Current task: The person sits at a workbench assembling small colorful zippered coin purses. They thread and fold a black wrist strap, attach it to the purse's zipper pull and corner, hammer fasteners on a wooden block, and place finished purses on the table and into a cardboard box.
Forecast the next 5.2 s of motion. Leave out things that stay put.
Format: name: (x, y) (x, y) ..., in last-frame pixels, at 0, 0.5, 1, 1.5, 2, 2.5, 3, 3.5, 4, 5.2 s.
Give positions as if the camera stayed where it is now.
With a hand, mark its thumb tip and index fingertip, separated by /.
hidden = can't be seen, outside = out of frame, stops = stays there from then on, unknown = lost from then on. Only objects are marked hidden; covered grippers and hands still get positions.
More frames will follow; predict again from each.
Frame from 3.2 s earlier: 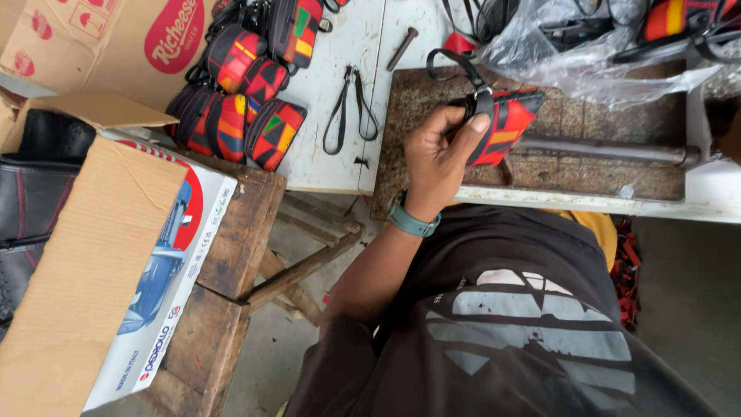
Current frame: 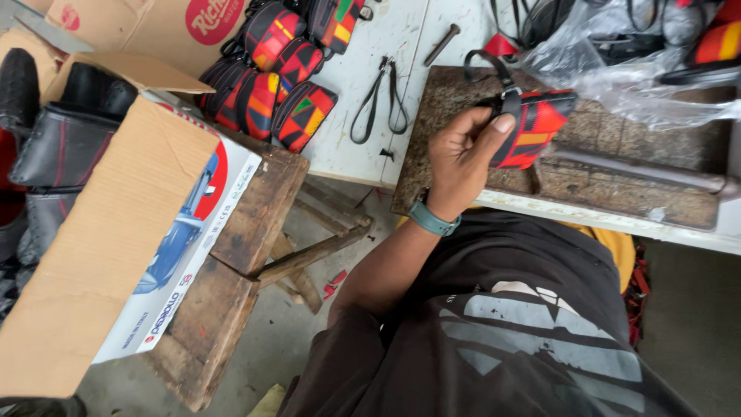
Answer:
colorful zippered coin purse with black strap: (530, 127) (528, 127) (530, 133) (522, 126) (537, 109) (539, 109) (551, 102) (522, 114) (560, 142) (501, 188)
metal rivet-setting punch: (441, 44) (441, 44) (441, 44) (441, 44) (441, 44) (441, 44) (441, 44) (441, 44) (441, 44) (450, 31)
left hand: (503, 122)/(507, 122) (501, 122)/(506, 116) (507, 121)/(510, 124) (500, 114)/(503, 114) (507, 115)/(512, 110) (524, 126)/(524, 121) (543, 137)/(535, 122) (547, 146)/(541, 134) (523, 132)/(533, 122) (470, 45)/(455, 67)

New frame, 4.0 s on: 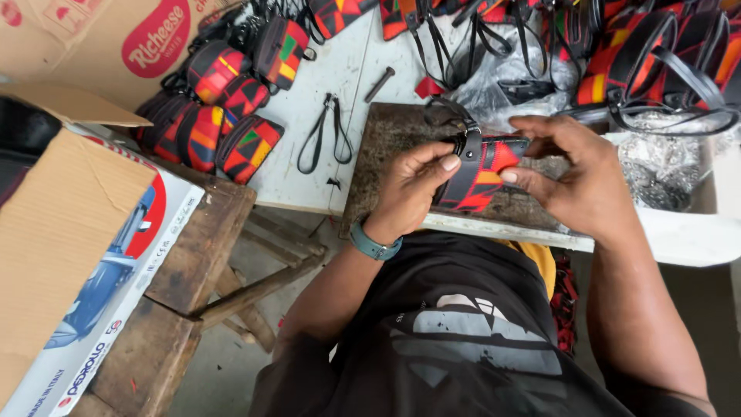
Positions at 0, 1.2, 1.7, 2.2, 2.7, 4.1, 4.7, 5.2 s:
colorful zippered coin purse with black strap: (480, 171) (436, 212) (412, 252) (383, 262) (386, 253) (397, 248) stops
metal-handled hammer: (524, 189) (524, 189) (524, 189) (524, 189) (524, 189) (533, 113) (595, 145) hidden
metal rivet-setting punch: (380, 85) (384, 77) (378, 127) (372, 176) (367, 222) (385, 222) (386, 220) (395, 219)
left hand: (451, 163)/(459, 154) (401, 88)/(390, 107) unknown
right hand: (500, 175)/(514, 123) (474, 236)/(490, 217) (436, 281)/(449, 263) (405, 280)/(412, 269) (401, 274)/(403, 263) (538, 116)/(548, 110) (581, 97)/(574, 116) (558, 120)/(572, 116)

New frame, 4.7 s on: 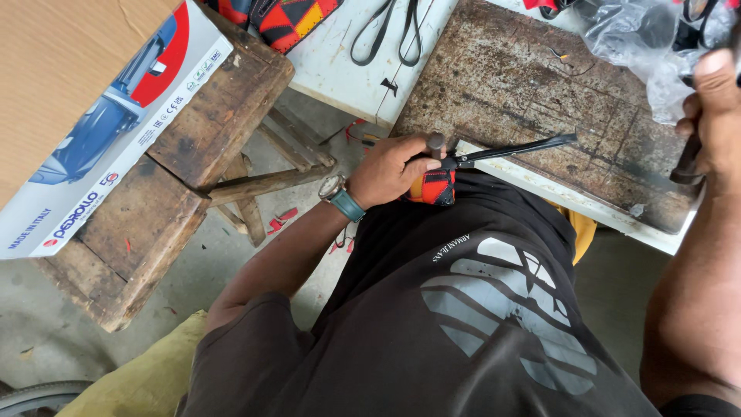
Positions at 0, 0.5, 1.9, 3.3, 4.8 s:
colorful zippered coin purse with black strap: (435, 184) (436, 180) (434, 155) (420, 184) (537, 101)
metal-handled hammer: (704, 125) hidden (653, 138) stops
metal rivet-setting punch: (435, 144) (445, 146) hidden (416, 127) (481, 101)
left hand: (435, 163)/(439, 148) (444, 163)/(438, 149) (462, 179)/(455, 168) (426, 147)/(424, 140) (515, 119)/(505, 126)
right hand: (721, 60)/(693, 82) (682, 81)/(696, 81) (510, 153)/(513, 117) (432, 207)/(441, 171) (513, 166)/(537, 150)

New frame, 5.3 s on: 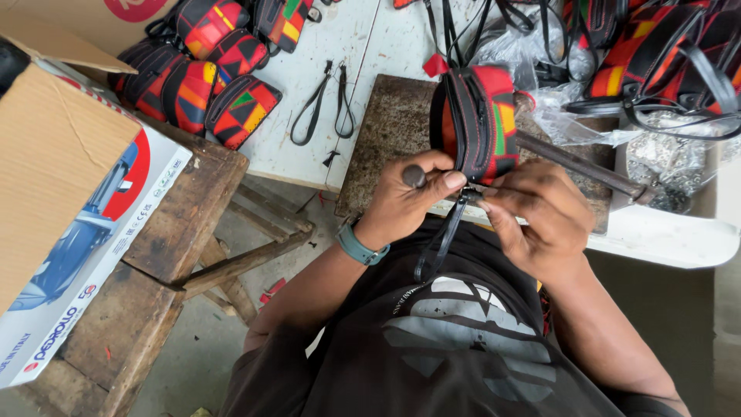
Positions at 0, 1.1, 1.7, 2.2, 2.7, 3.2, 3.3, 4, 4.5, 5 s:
colorful zippered coin purse with black strap: (476, 124) (498, 135) (496, 143) (467, 153) (402, 230) (395, 256) (395, 255) (396, 223) (390, 225) hidden
metal rivet-setting punch: (413, 177) (418, 229) (415, 242) (420, 227) (360, 206) (375, 231) (376, 227) (382, 202) (333, 172) (413, 173)
left hand: (461, 181)/(455, 182) (478, 229)/(474, 221) (475, 241)/(472, 232) (473, 230)/(462, 214) (387, 221)/(372, 225) (387, 248)/(384, 250) (385, 248)/(383, 250) (387, 218)/(379, 205) (344, 186)/(346, 152) (427, 195)/(429, 168)
right hand: (481, 201)/(494, 197) (494, 230)/(509, 236) (489, 239)/(510, 240) (480, 222)/(499, 212) (402, 273)/(395, 255) (402, 286)/(400, 268) (405, 286)/(395, 263) (407, 247)/(392, 226) (410, 247)/(384, 225) (413, 244)/(399, 227)

